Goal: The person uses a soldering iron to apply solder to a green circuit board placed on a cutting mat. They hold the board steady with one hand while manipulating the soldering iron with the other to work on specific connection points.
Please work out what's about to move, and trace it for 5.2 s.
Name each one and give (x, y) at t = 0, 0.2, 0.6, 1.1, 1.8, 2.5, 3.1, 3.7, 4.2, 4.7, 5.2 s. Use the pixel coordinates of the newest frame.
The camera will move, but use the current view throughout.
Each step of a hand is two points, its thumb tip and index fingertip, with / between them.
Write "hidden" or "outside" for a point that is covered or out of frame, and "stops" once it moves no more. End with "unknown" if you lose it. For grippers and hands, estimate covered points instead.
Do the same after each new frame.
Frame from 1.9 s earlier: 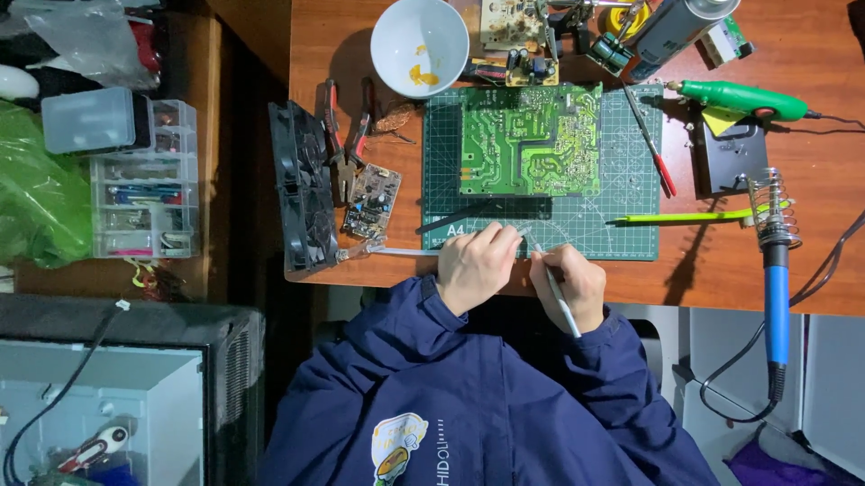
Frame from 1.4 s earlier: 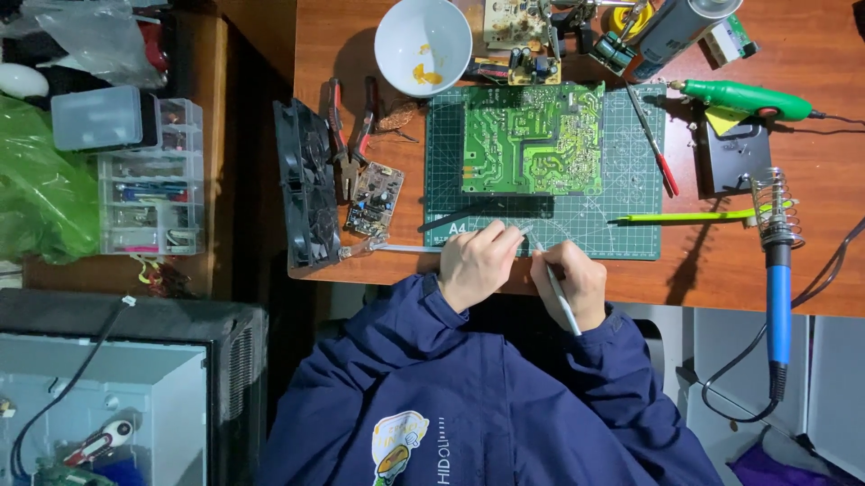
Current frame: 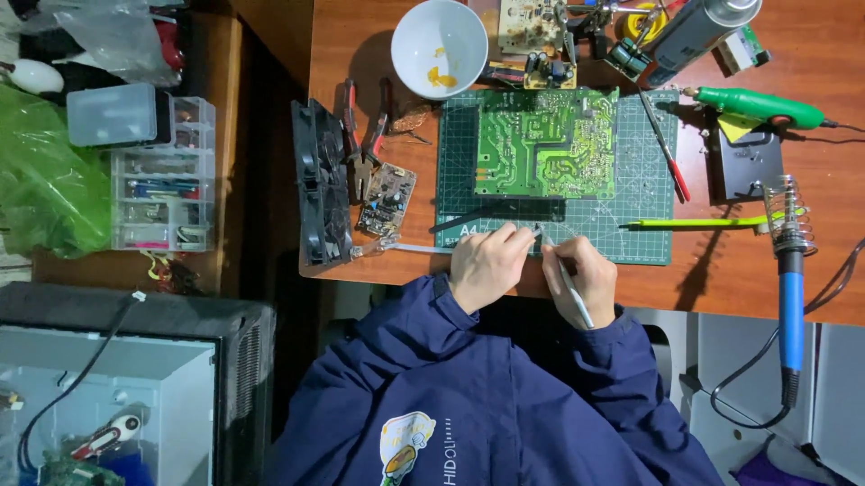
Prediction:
silver craft knife: (569, 283) (569, 287) (573, 288) (580, 292) (580, 289) (630, 280) (621, 263) (615, 262) (613, 276) (576, 290) (569, 290)
right hand: (549, 249)/(556, 260) (554, 251)/(559, 267) (559, 249)/(565, 265) (562, 251)/(568, 268) (559, 250)/(566, 266) (621, 233)/(626, 245) (616, 225)/(619, 236) (608, 228)/(614, 234) (591, 237)/(595, 244) (559, 252)/(563, 264) (553, 257)/(557, 268)

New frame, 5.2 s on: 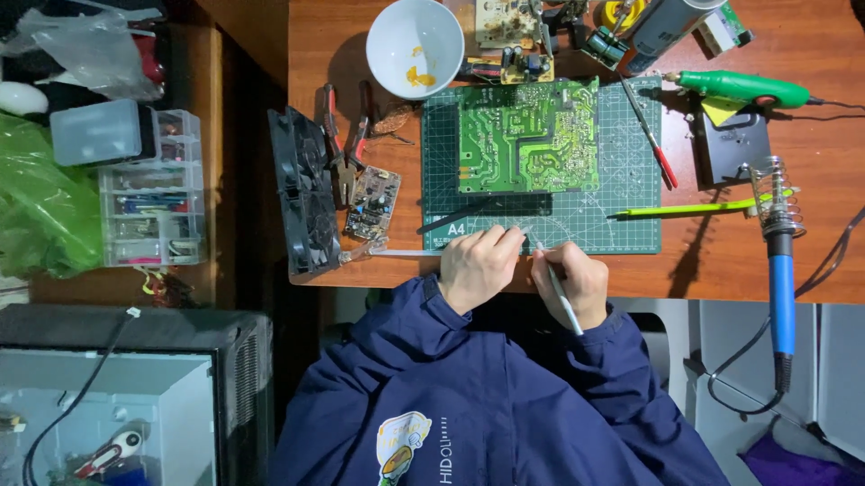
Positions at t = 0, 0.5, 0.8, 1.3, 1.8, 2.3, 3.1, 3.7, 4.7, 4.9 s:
silver craft knife: (556, 285) (552, 283) (551, 283) (550, 279) (545, 276) (544, 274) (544, 282) (548, 279) (575, 283) (607, 269)
left hand: (513, 240)/(511, 243) (516, 241)/(508, 248) (516, 240)/(506, 252) (515, 242)/(513, 238) (506, 246)/(513, 235) (496, 253)/(514, 236) (513, 243)/(508, 246) stops
right hand: (538, 252)/(543, 263) (535, 251)/(541, 265) (536, 253)/(542, 267) (534, 250)/(541, 264) (531, 250)/(536, 261) (528, 246)/(531, 257) (531, 252)/(536, 267) (534, 246)/(540, 261) (562, 242)/(565, 252) (594, 226)/(597, 235)

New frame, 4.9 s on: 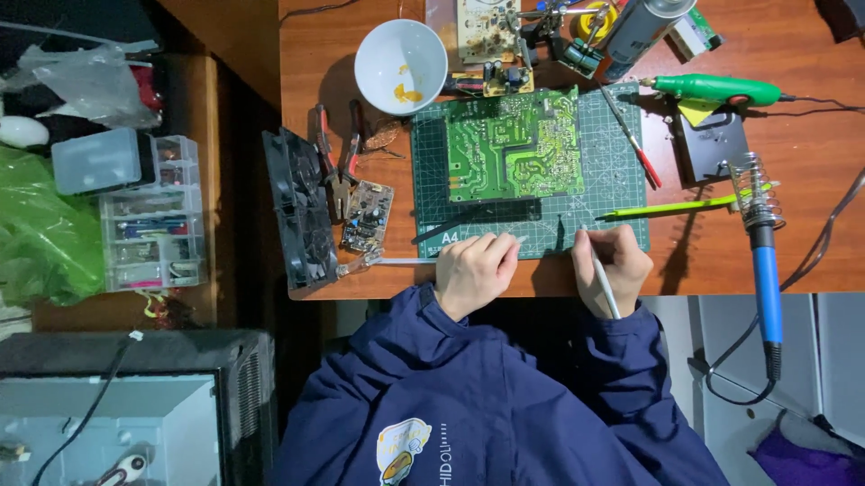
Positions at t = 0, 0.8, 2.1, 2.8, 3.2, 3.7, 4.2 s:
silver craft knife: (599, 270) (587, 253) (545, 285) (545, 285) (545, 286) (541, 285) (540, 277)
right hand: (584, 229)/(587, 238) (574, 220)/(580, 225) (530, 253)/(534, 266) (526, 257)/(532, 269) (524, 258)/(530, 269) (523, 254)/(529, 266) (522, 251)/(527, 261)

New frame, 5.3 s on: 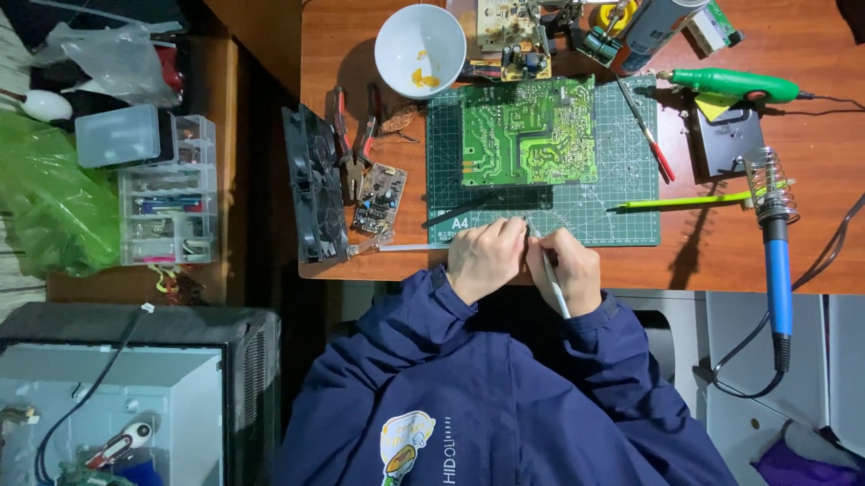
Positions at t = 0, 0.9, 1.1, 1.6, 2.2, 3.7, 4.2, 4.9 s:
silver craft knife: (549, 270) (552, 272) (556, 274) (559, 277) (559, 274) (557, 275) (583, 272) (594, 243)
left hand: (521, 235)/(515, 240) (521, 234)/(513, 241) (522, 235)/(514, 240) (523, 233)/(520, 238) (521, 230)/(517, 239) (515, 226)/(520, 229) (518, 226)/(529, 224) (518, 233)/(534, 230)
right hand: (533, 241)/(541, 251) (540, 241)/(544, 253) (544, 241)/(549, 253) (545, 243)/(550, 255) (547, 242)/(552, 253) (546, 242)/(551, 253) (578, 231)/(582, 243) (583, 212)/(588, 218)

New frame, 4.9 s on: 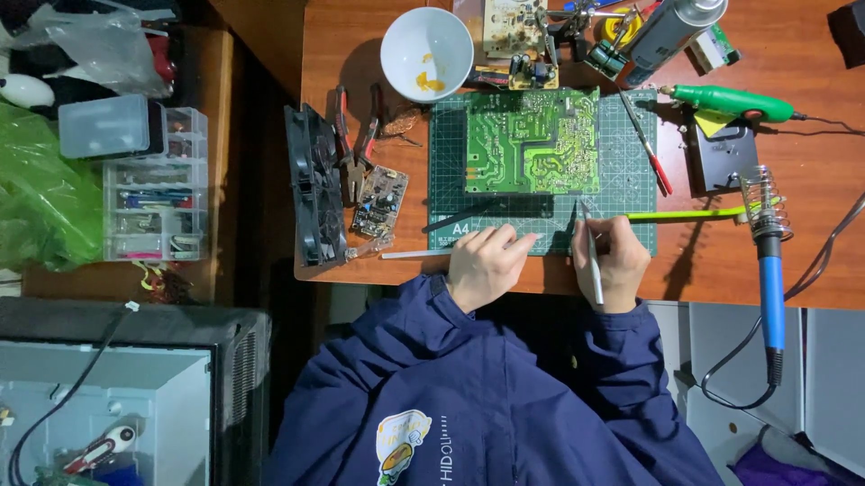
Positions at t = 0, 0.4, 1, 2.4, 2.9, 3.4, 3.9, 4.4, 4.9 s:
silver craft knife: (592, 252) (587, 253) (597, 273) (595, 254) (605, 260) (622, 245) (617, 238) stops
translucent glue stick: (462, 248) (462, 248) (464, 244) (441, 234) (470, 231) stops
black tweezers: (453, 219) (453, 219) (453, 219) hidden hidden (466, 209) (465, 222) (495, 228) (525, 225)
left hand: (518, 241)/(535, 238) (520, 242)/(533, 239) (514, 239)/(537, 226) (481, 227)/(498, 224) (491, 228)/(498, 221) (469, 214)/(480, 211) (471, 227)/(485, 230) (487, 235)/(501, 238) (522, 235)/(533, 240)
right hand: (582, 222)/(588, 227) (576, 225)/(581, 227) (579, 234)/(585, 248) (585, 232)/(590, 221) (602, 245)/(609, 232) (624, 248)/(643, 225) (608, 248)/(630, 227) (661, 268)/(718, 270) (739, 258)/(775, 247)

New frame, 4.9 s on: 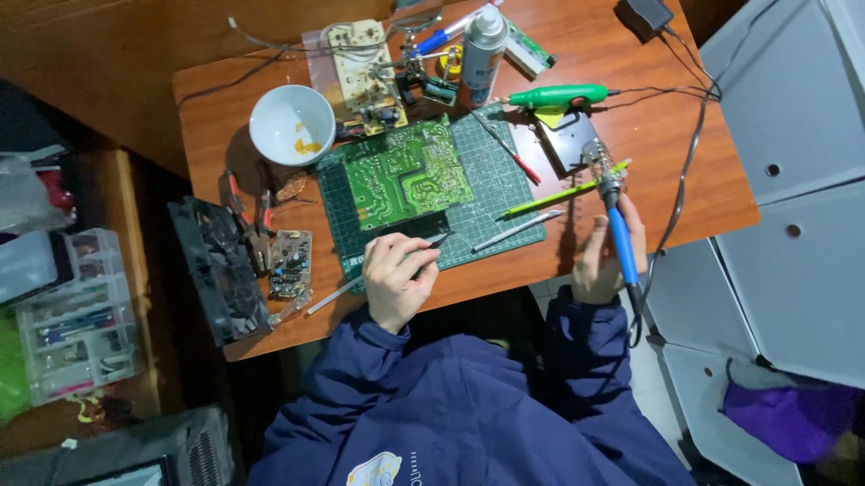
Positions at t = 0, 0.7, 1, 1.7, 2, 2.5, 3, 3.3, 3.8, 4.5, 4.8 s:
blue soldering iron: (618, 232) (687, 306) (610, 240) (508, 160) (518, 168) (514, 161) (497, 167) (519, 187) (518, 183) (534, 186) (540, 186)
black tweezers: (424, 244) (423, 245) (423, 239) (431, 245) (413, 220) (397, 215) (376, 214) (365, 209) (362, 206) (428, 240) hidden
left hand: (429, 254)/(437, 255) (434, 245)/(441, 243) (432, 242)/(447, 233) (446, 244)/(435, 247) (410, 220)/(407, 217) (424, 212)/(397, 220) (407, 211)/(373, 216) (406, 216)/(365, 211) (408, 216)/(356, 182) (433, 247)/(435, 235) (457, 249)/(460, 235)
right hand: (607, 218)/(629, 200) (663, 302)/(663, 280) (615, 242)/(605, 229) (536, 169)/(533, 167) (549, 181)/(544, 180) (553, 180)/(541, 158) (538, 178)/(531, 171) (553, 192)/(548, 187) (547, 191)/(542, 189) (552, 188)/(532, 186) (555, 188)/(534, 185)

